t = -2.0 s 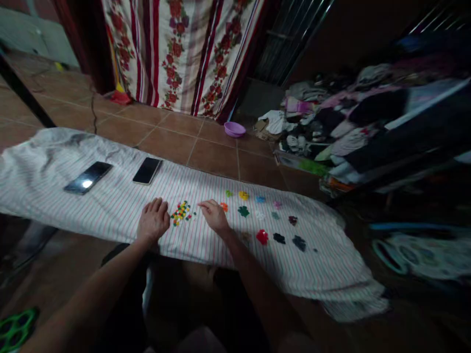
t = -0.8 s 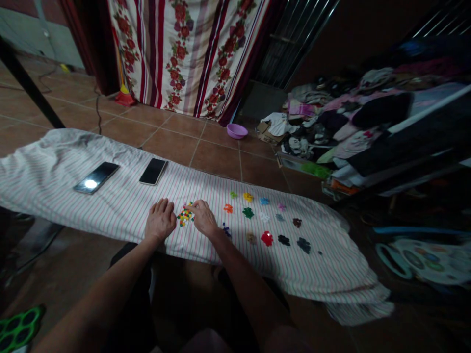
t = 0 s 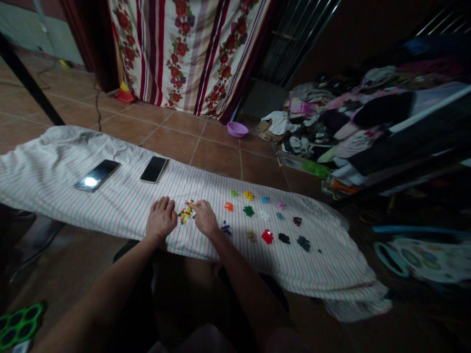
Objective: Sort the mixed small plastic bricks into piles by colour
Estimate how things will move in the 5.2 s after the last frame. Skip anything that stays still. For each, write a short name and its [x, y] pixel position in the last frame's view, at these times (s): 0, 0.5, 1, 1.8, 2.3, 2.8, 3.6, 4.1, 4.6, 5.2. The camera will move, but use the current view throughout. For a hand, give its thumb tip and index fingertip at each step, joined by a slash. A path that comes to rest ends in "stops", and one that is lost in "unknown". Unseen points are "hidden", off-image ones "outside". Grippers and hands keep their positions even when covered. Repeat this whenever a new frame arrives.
small red bricks: hidden hidden hidden hidden hidden [228, 215] [275, 243] [275, 243] [276, 243] hidden
right hand: [197, 213]/[188, 207] [194, 214]/[186, 211] [189, 210]/[187, 212] [187, 210]/[186, 209] [186, 211]/[184, 208] [230, 219]/[225, 215] [277, 248]/[273, 244] [277, 248]/[273, 244] [278, 248]/[273, 241] [242, 234]/[237, 230]

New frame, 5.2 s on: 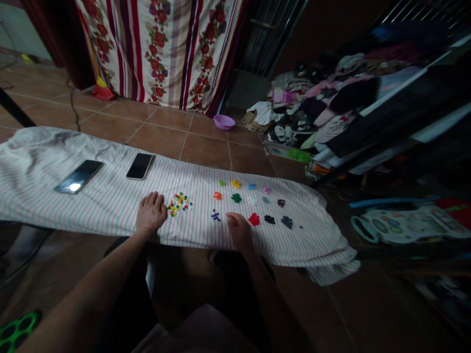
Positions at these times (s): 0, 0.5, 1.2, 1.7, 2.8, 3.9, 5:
small red brick: hidden hidden [187, 205] [197, 212] [261, 221] [260, 220] hidden
right hand: [230, 219]/[225, 216] [189, 211]/[186, 207] [188, 209]/[187, 208] [196, 215]/[195, 213] [264, 224]/[261, 219] [263, 227]/[259, 219] [183, 222]/[174, 217]

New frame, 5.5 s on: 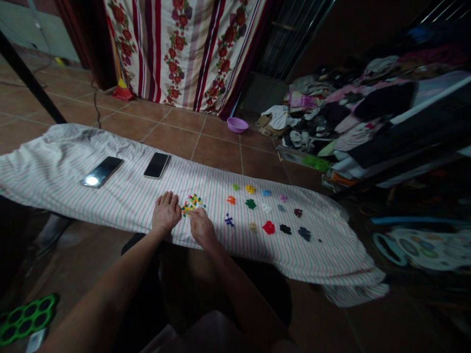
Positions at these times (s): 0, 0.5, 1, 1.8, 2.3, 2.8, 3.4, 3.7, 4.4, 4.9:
small orange brick: hidden hidden [186, 206] [210, 204] [238, 203] [236, 203] [236, 203] [236, 203] hidden hidden
right hand: [192, 217]/[186, 212] [186, 214]/[183, 209] [186, 210]/[184, 208] [210, 207]/[210, 207] [240, 207]/[237, 203] [238, 208]/[234, 202] [238, 206]/[235, 200] [239, 206]/[235, 200] [204, 211]/[197, 206] [208, 208]/[202, 202]

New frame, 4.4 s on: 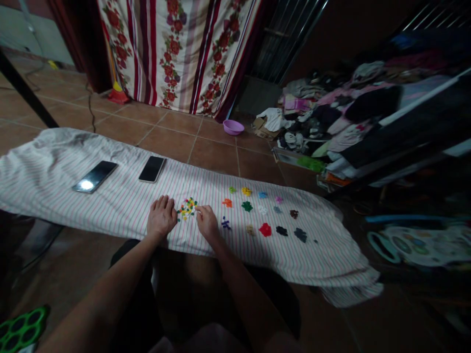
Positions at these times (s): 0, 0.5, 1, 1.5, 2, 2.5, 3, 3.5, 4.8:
small white brick: hidden hidden hidden hidden hidden hidden hidden [192, 213] [209, 207]
right hand: [200, 214]/[193, 209] [204, 211]/[198, 206] [202, 207]/[195, 201] [196, 204]/[187, 197] [197, 202]/[189, 197] [195, 210]/[189, 206] [193, 213]/[188, 209] [192, 213]/[189, 210] [211, 211]/[207, 206]

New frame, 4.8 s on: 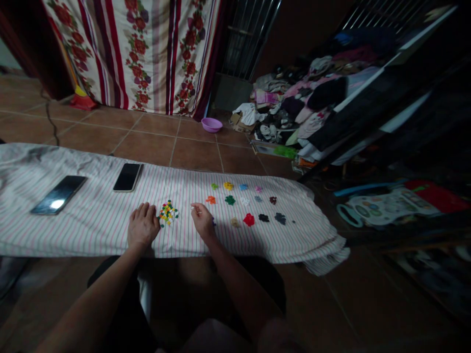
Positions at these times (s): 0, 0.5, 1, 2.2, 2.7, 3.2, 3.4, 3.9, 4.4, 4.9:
small white brick: [193, 207] [239, 201] [247, 197] hidden hidden hidden hidden hidden hidden hidden
small white brick: hidden hidden hidden hidden hidden hidden [178, 212] [182, 211] [221, 203] [249, 201]
right hand: [195, 210]/[191, 206] [242, 204]/[238, 200] [251, 201]/[245, 196] [191, 211]/[185, 209] [181, 216]/[176, 213] [181, 217]/[178, 215] [181, 216]/[176, 214] [183, 214]/[180, 214] [223, 207]/[218, 204] [252, 205]/[247, 201]

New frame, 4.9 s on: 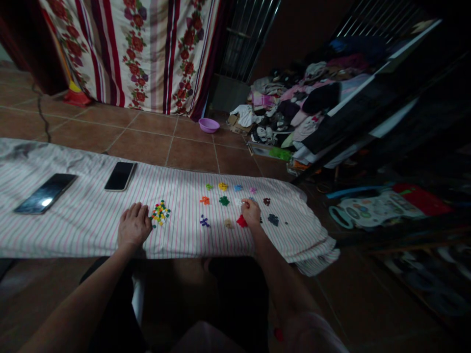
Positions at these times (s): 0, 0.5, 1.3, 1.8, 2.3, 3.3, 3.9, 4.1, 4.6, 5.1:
small white brick: hidden hidden hidden hidden hidden [165, 215] [169, 212] [169, 213] [199, 210] [243, 205]
right hand: [246, 206]/[241, 202] [245, 199]/[240, 196] [244, 202]/[238, 198] [224, 195]/[219, 192] [169, 216]/[165, 213] [167, 218]/[165, 215] [171, 216]/[169, 212] [171, 216]/[169, 213] [201, 215]/[197, 210] [245, 208]/[243, 206]

